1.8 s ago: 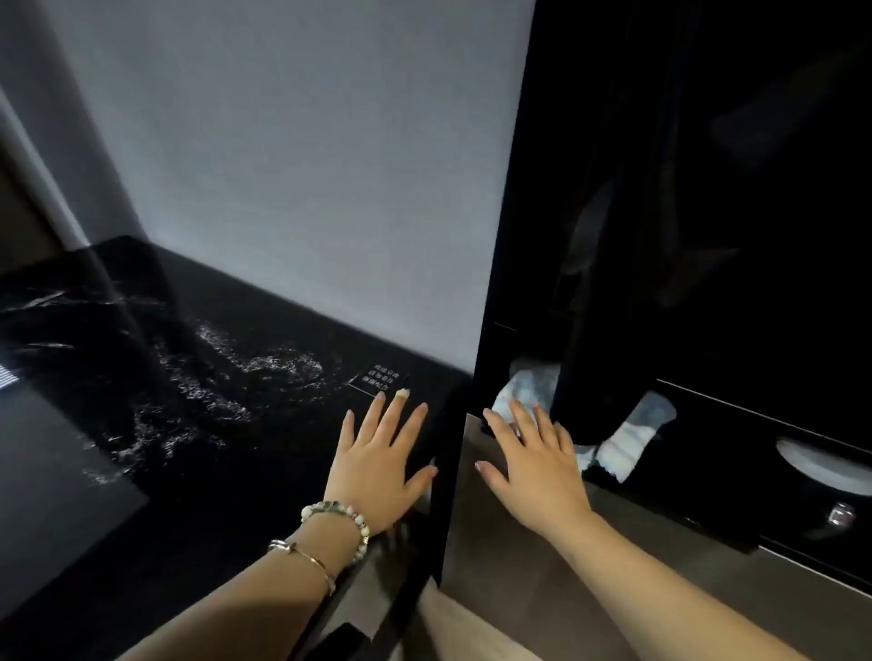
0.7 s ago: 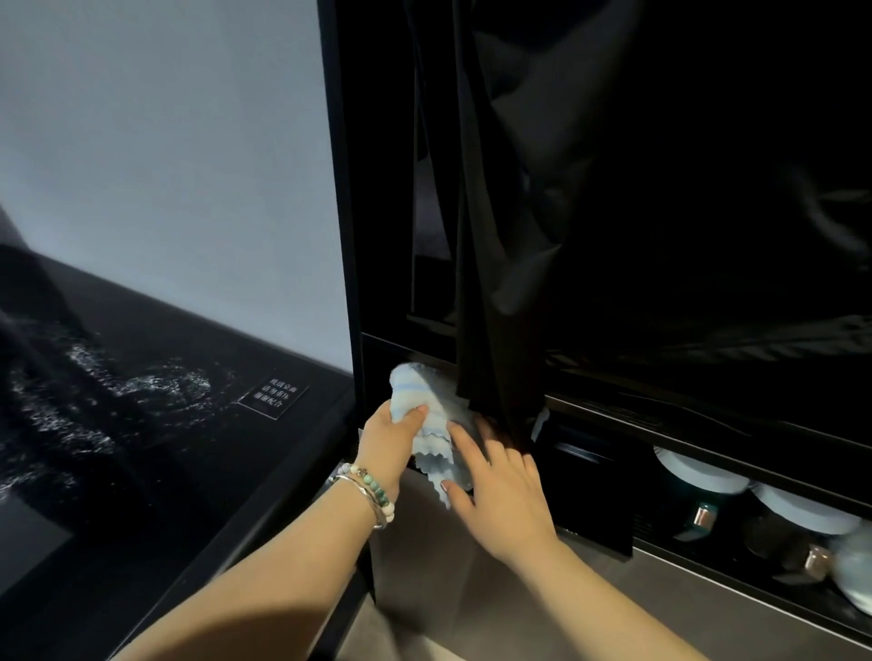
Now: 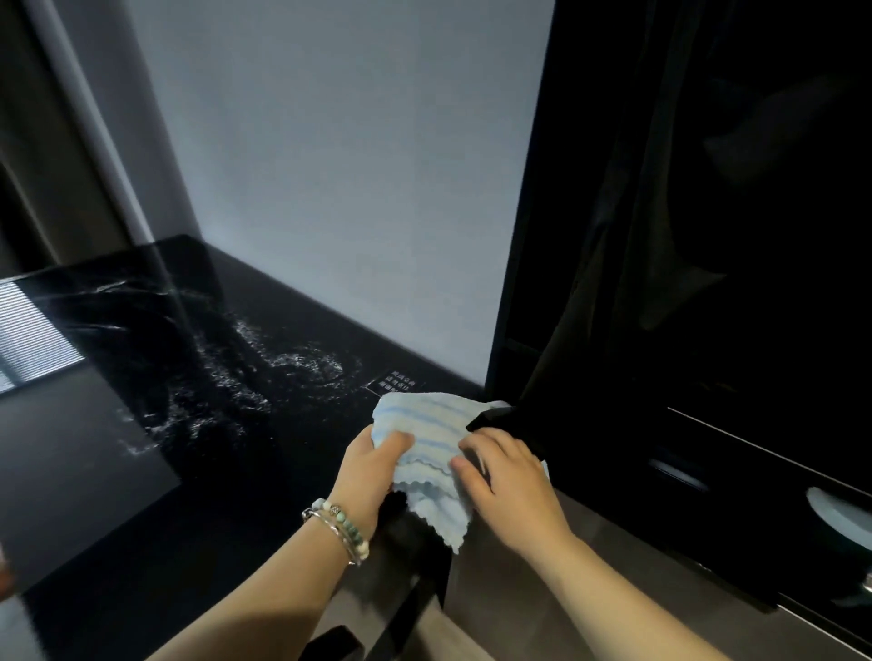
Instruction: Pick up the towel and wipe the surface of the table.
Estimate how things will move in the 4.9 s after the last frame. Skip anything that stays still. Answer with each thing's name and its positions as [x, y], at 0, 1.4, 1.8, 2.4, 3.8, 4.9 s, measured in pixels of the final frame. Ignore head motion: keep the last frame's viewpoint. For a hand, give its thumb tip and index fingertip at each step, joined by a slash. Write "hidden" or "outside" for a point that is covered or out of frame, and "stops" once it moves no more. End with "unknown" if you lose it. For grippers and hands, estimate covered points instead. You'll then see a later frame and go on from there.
light blue striped towel: [436, 450] [323, 504] [342, 500] [313, 457] [433, 424] [439, 413]
left hand: [409, 436]/[417, 431] [314, 420]/[315, 424] [278, 387]/[306, 380] [290, 392]/[319, 414] [340, 455]/[323, 402] [331, 455]/[316, 406]
right hand: [452, 452]/[452, 435] [330, 447]/[343, 358] [347, 472]/[361, 438] [315, 403]/[291, 413] [400, 412]/[415, 379] [413, 405]/[424, 374]

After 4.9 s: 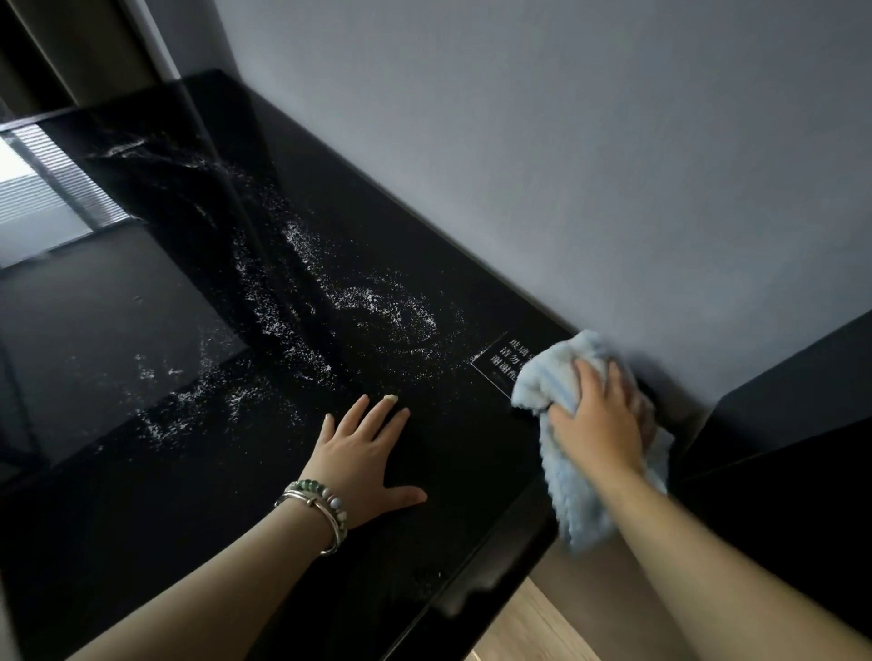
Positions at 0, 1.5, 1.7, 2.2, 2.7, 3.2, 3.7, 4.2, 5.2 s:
light blue striped towel: [590, 433] [567, 386] [520, 414] [529, 408] [547, 400] [553, 419] [563, 434] [516, 509] [440, 626]
left hand: [429, 487]/[406, 396] [416, 482]/[376, 379] [415, 480]/[376, 379] [417, 482]/[377, 379] [418, 481]/[376, 378] [416, 479]/[374, 380] [324, 509]/[284, 438] [219, 606]/[231, 504] outside/[166, 601]
right hand: [547, 409]/[567, 359] [521, 346]/[524, 324] [457, 407]/[447, 394] [468, 405]/[454, 382] [491, 383]/[472, 338] [500, 394]/[496, 349] [509, 406]/[518, 367] [469, 478]/[491, 425] [368, 582]/[393, 501]

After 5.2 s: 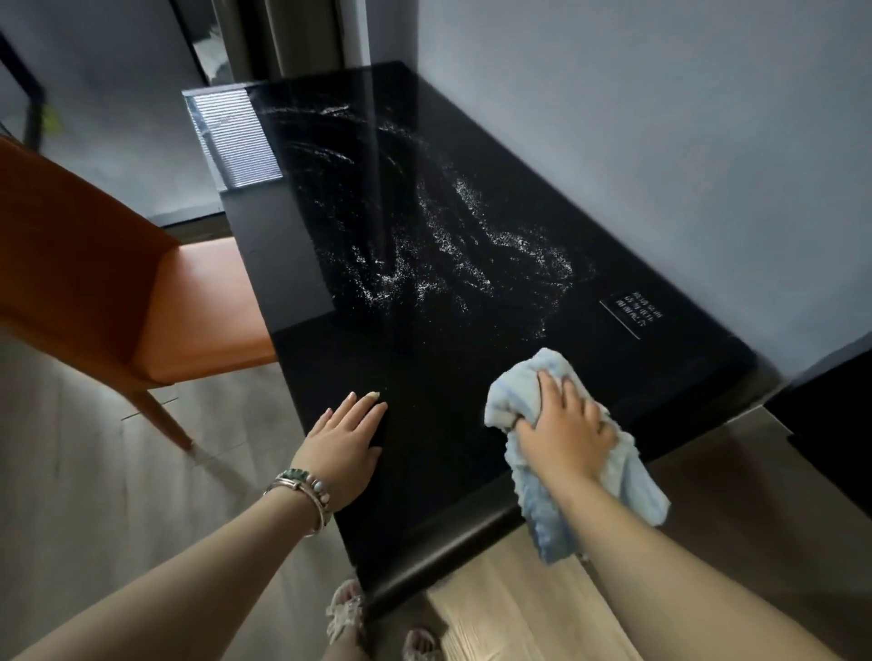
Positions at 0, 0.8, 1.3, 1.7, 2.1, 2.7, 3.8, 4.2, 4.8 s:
light blue striped towel: [570, 450] [398, 443] [343, 429] [388, 448] [448, 448] [577, 413] [546, 385] [455, 405] [456, 396]
left hand: [380, 434]/[385, 386] [307, 366]/[320, 327] [298, 355]/[324, 327] [309, 331]/[330, 320] [356, 355]/[373, 314] [385, 367]/[399, 323] [378, 341]/[394, 322] [368, 354]/[392, 324] [350, 330]/[382, 294]
right hand: [519, 410]/[544, 363] [346, 396]/[374, 353] [294, 392]/[317, 362] [359, 398]/[396, 357] [399, 413]/[441, 371] [539, 369]/[587, 353] [523, 366]/[550, 335] [423, 386]/[430, 340] [434, 397]/[442, 350]

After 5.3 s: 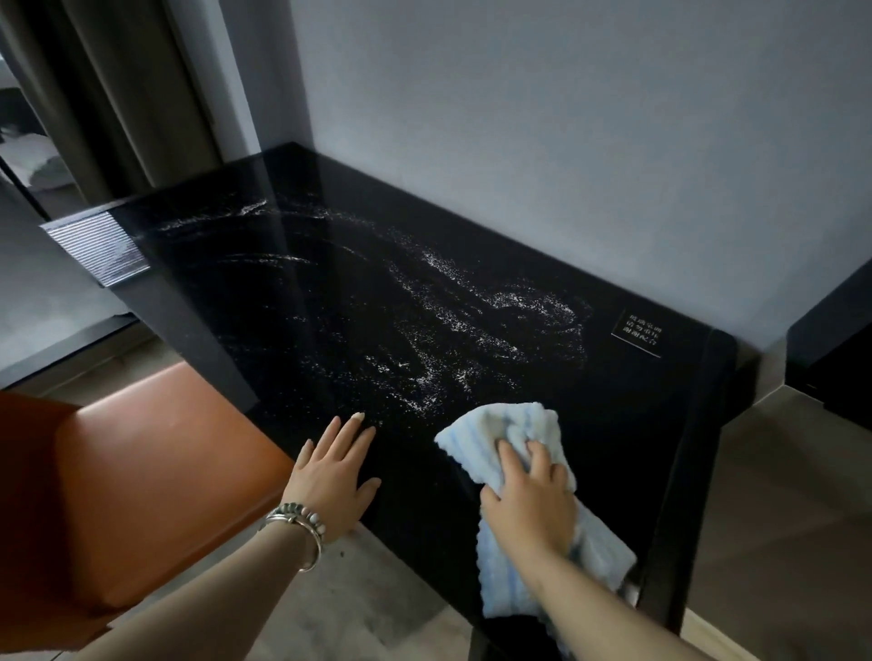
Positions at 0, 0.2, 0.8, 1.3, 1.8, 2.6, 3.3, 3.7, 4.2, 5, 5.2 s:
light blue striped towel: [525, 504] [580, 502] [503, 507] [475, 453] [610, 357] [580, 312] [638, 314] [582, 332] [574, 348] [620, 381] [546, 372]
left hand: [379, 468]/[371, 411] [350, 467]/[343, 407] [316, 444]/[340, 409] [347, 407]/[373, 375] [462, 329]/[463, 300] [498, 305]/[482, 285] [489, 307]/[481, 286] [494, 313]/[481, 287] [483, 342]/[467, 309] [461, 349]/[458, 321] [457, 353]/[456, 325]
right hand: [486, 478]/[500, 433] [545, 464]/[578, 430] [484, 471]/[521, 436] [472, 421]/[487, 387] [603, 333]/[621, 314] [571, 282]/[577, 268] [625, 290]/[630, 272] [573, 305]/[571, 284] [562, 323]/[565, 298] [597, 351]/[614, 331] [528, 345]/[539, 323]

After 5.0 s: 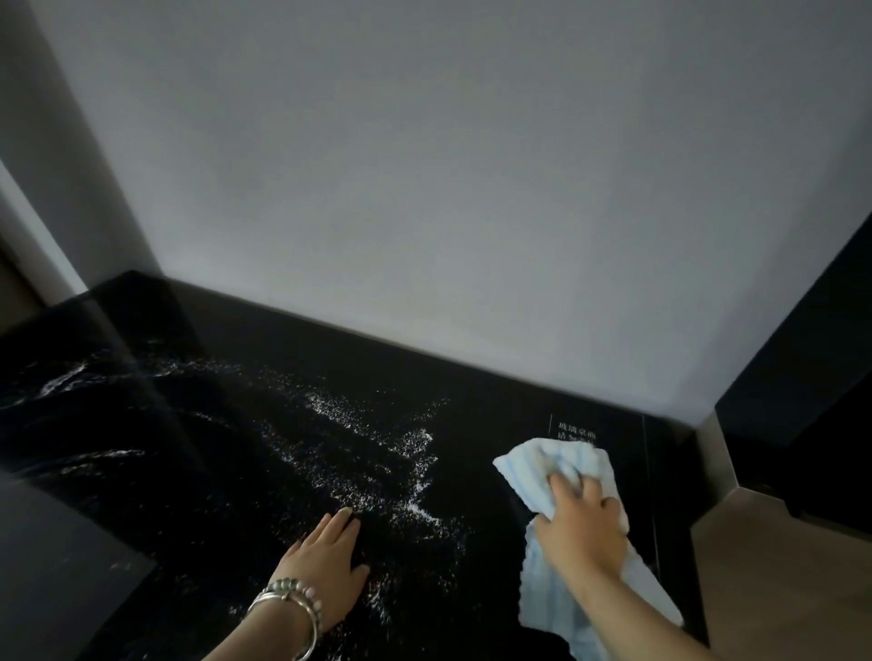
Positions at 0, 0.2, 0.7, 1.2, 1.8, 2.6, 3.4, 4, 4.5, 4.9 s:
light blue striped towel: [575, 538] [485, 555] [503, 545] [478, 540] [452, 494] [448, 429] [466, 420] [480, 417] [384, 397] [270, 398]
left hand: [371, 551]/[361, 499] [366, 557]/[360, 504] [365, 553]/[362, 500] [365, 556]/[364, 502] [359, 486]/[351, 443] [322, 449]/[318, 431] [308, 458]/[308, 430] [305, 456]/[312, 430] [230, 407]/[237, 376] [196, 395]/[207, 366]
right hand: [538, 503]/[550, 466] [455, 521]/[462, 480] [468, 526]/[475, 482] [445, 529]/[446, 482] [449, 469]/[446, 436] [434, 397]/[436, 372] [445, 398]/[456, 372] [459, 392]/[482, 374] [367, 379]/[384, 358] [275, 366]/[281, 354]

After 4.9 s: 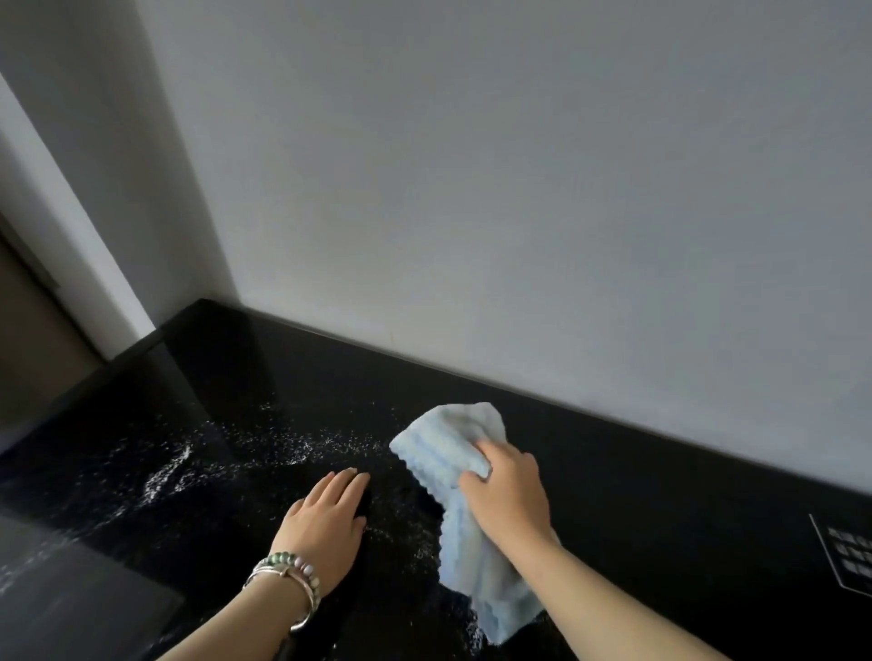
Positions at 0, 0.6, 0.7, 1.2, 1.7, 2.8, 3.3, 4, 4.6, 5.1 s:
light blue striped towel: [470, 507] [431, 505] [449, 480] [485, 440] [372, 426] [314, 441] [346, 414] [313, 438] [361, 477] [415, 509]
left hand: [365, 501]/[365, 453] [323, 511]/[318, 462] [324, 510]/[317, 462] [275, 492]/[263, 449] [235, 466]/[214, 436] [181, 521]/[130, 464] [180, 521]/[130, 464] [181, 521]/[131, 462] [256, 545]/[244, 474] [315, 578]/[300, 501]
right hand: [474, 462]/[466, 438] [412, 484]/[401, 440] [439, 453]/[433, 414] [454, 425]/[471, 389] [368, 399]/[368, 367] [297, 432]/[286, 400] [320, 413]/[325, 381] [298, 432]/[286, 410] [364, 458]/[349, 428] [418, 494]/[401, 456]

